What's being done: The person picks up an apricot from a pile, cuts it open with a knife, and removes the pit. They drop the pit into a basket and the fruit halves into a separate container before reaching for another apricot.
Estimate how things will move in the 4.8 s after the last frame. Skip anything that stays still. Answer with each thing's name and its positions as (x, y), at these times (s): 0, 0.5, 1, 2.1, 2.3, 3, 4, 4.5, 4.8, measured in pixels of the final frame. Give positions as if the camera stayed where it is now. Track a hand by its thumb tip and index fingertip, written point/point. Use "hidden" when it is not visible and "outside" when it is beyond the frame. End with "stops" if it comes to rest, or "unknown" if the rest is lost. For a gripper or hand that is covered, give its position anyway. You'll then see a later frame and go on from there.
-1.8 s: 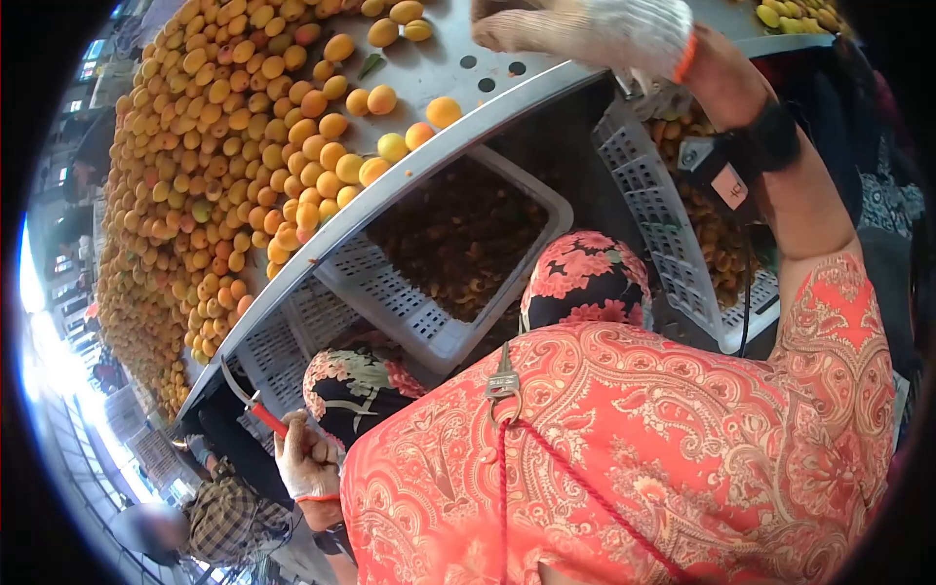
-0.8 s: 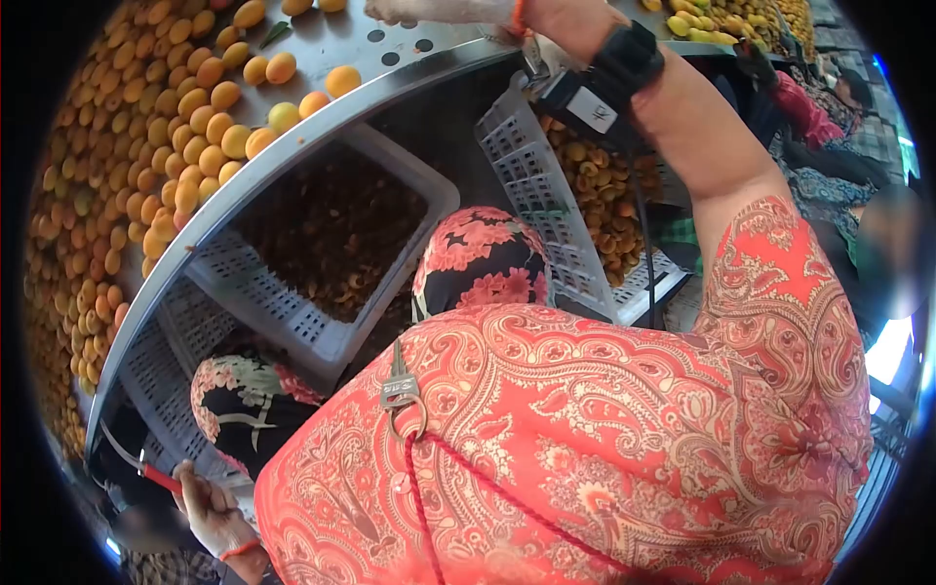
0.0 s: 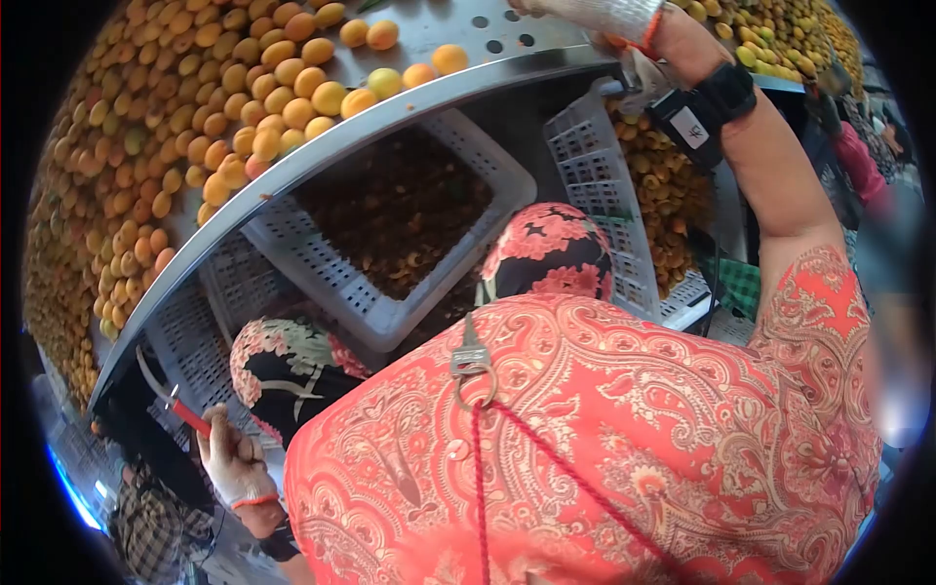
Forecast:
red-handled curved knife: (173, 402) (169, 391) (147, 319) (209, 417) (213, 417) (204, 398) (202, 413) (192, 405) (206, 450)
left hand: (215, 417)/(215, 411) (210, 408)/(211, 402) (194, 353)/(195, 342) (247, 412)/(248, 407) (254, 420)/(254, 417) (257, 431)/(260, 424) (252, 430)/(256, 419) (247, 434)/(245, 416) (259, 474)/(254, 455)
right hand: outside/(520, 2) (502, 7)/(499, 10) (355, 55)/(363, 43) (519, 197)/(513, 171) (589, 242)/(588, 239) outside (343, 159)/(339, 125) (418, 272)/(388, 242) outside

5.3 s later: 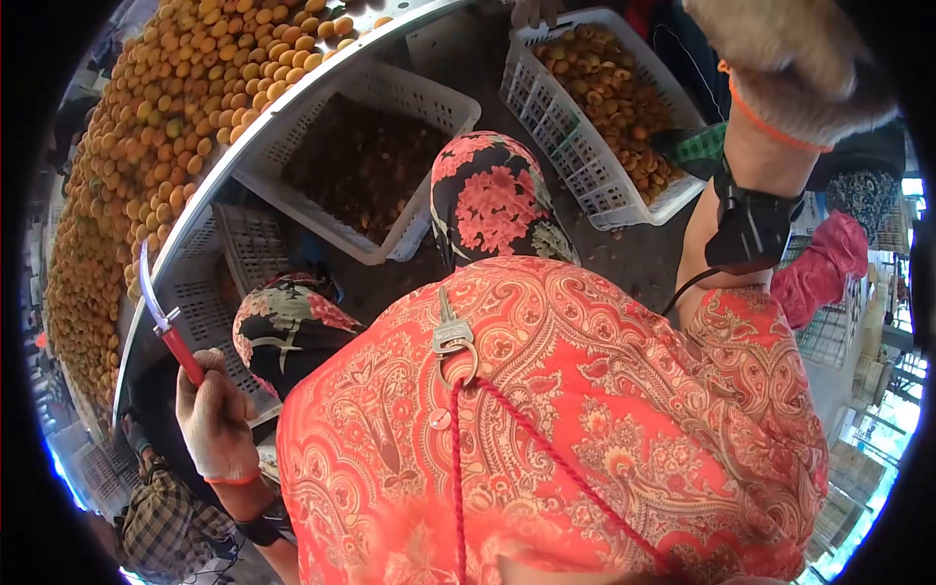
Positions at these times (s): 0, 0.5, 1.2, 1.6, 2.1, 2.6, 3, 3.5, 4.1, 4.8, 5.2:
red-handled curved knife: (165, 328) (169, 258) (111, 92) (197, 40) (257, 122) (281, 94) (273, 84) (227, 122) (205, 167) (211, 166) (204, 178)
orange apricot: hidden hidden hidden hidden hidden (212, 140) (214, 144) (183, 124) (146, 176) (155, 157) (186, 169)
left hand: (213, 375)/(211, 359) (201, 300)/(214, 290) (241, 219)/(254, 202) (186, 248)/(203, 237) (162, 235)/(144, 233) (209, 149)/(210, 131) (211, 147)/(216, 137) (179, 135)/(188, 104) (136, 183)/(155, 153) (125, 182)/(162, 131) (157, 172)/(180, 155)
right hand: (497, 66)/(426, 106) (301, 121)/(318, 136) (138, 108)/(149, 108) (196, 61)/(219, 63) (260, 139)/(274, 142) (278, 110)/(291, 122) (275, 96)/(279, 111) (233, 142)/(238, 128) (205, 195)/(215, 169) (215, 193)/(207, 143) (202, 203)/(202, 168)

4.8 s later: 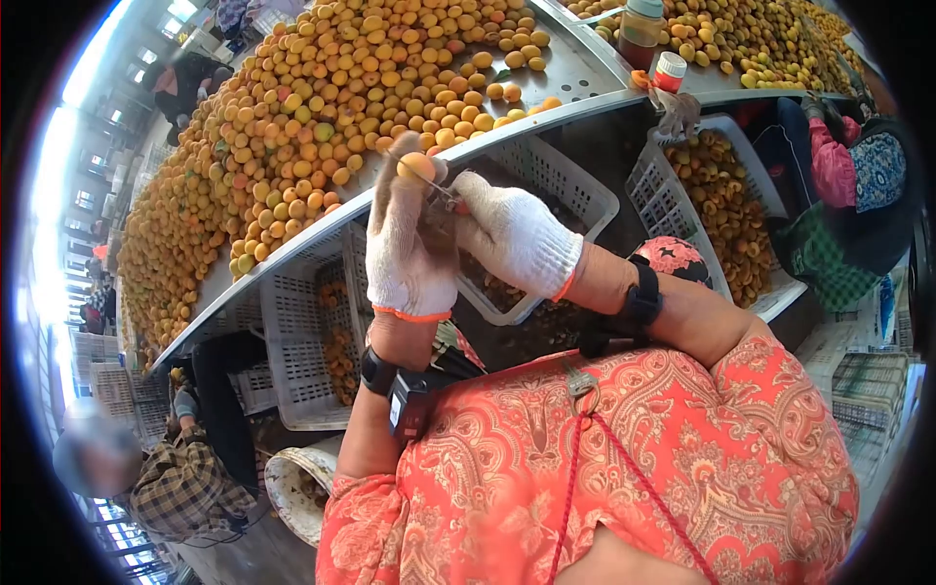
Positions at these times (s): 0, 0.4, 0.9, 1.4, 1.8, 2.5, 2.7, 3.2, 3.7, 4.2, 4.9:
red-handled curved knife: (450, 197) (443, 205) (450, 200) (449, 210) (450, 200) (460, 164) (463, 161) (451, 205) (452, 208) (454, 178) (458, 185)
orange apricot: (415, 170) (419, 188) (418, 175) (418, 185) (429, 187) (446, 179) (443, 187) (436, 207) (429, 228) (455, 254) (454, 237)
left hand: (382, 177)/(418, 148) (386, 178)/(413, 173) (395, 177)/(426, 169) (404, 177)/(426, 171) (406, 181)/(425, 177) (445, 201)/(453, 170) (441, 197)/(446, 167) (430, 208)/(451, 198) (411, 211)/(436, 214) (431, 205)/(454, 197) (429, 208)/(451, 228)
right hand: (454, 222)/(447, 176) (444, 227)/(434, 194) (449, 218)/(446, 210) (447, 224)/(441, 202) (463, 218)/(449, 204) (453, 182)/(446, 176) (451, 177)/(445, 175) (434, 214)/(444, 208) (426, 234)/(445, 212) (446, 203)/(453, 204) (453, 220)/(448, 209)

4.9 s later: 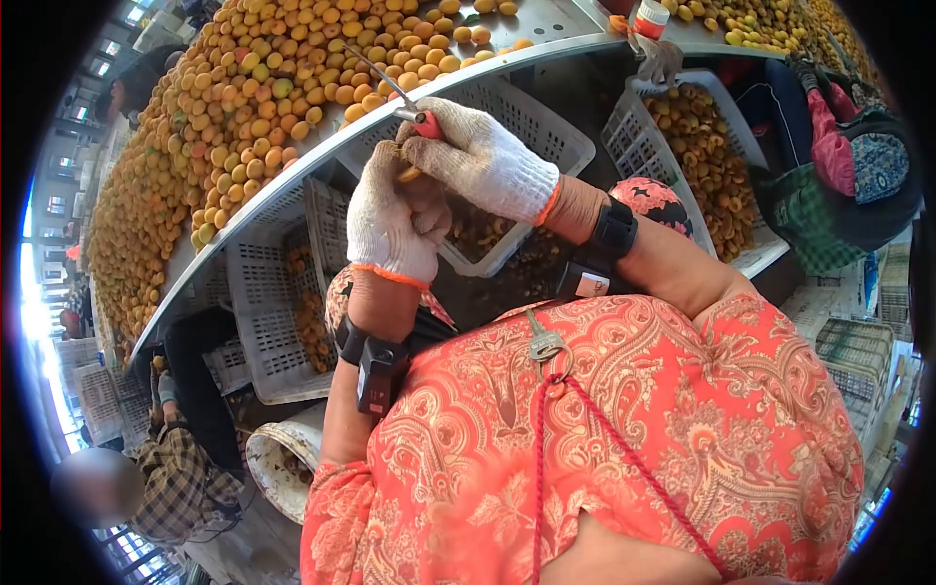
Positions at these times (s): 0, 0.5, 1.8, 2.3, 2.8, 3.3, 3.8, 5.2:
red-handled curved knife: (414, 114) (409, 127) (421, 107) (447, 94) (404, 155) (405, 149) (452, 119) (455, 102)
orange apricot: (411, 171) hidden (400, 155) (405, 146) (411, 160) (416, 174) (310, 206) hidden
left hand: (382, 142)/(408, 162) (372, 130)/(392, 163) (418, 157)/(424, 146) (411, 163)/(412, 136) (427, 178)/(430, 173) (436, 189)/(444, 183) (314, 211)/(322, 199) (382, 98)/(382, 57)
right hand: (408, 152)/(403, 142) (412, 156)/(407, 112) (407, 134)/(408, 134) (426, 118)/(425, 132) (426, 165)/(407, 143) (422, 167)/(428, 153) (466, 140)/(468, 135) (448, 118)/(449, 121)

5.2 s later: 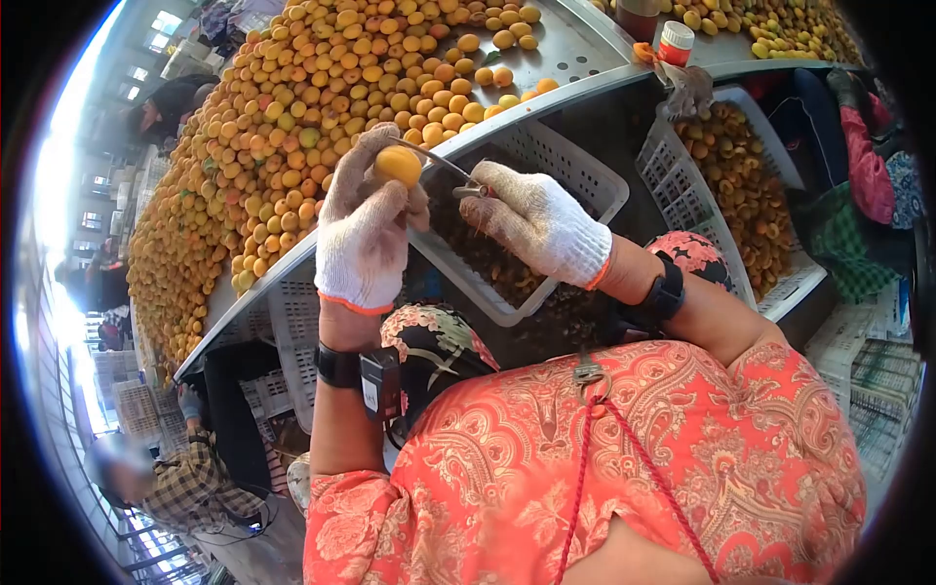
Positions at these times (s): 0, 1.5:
red-handled curved knife: (474, 186) (446, 234)
orange apricot: (396, 167) (377, 212)
left hand: (397, 189)/(394, 136) (391, 217)/(356, 165)
right hand: (467, 208)/(470, 203) (439, 265)/(456, 243)

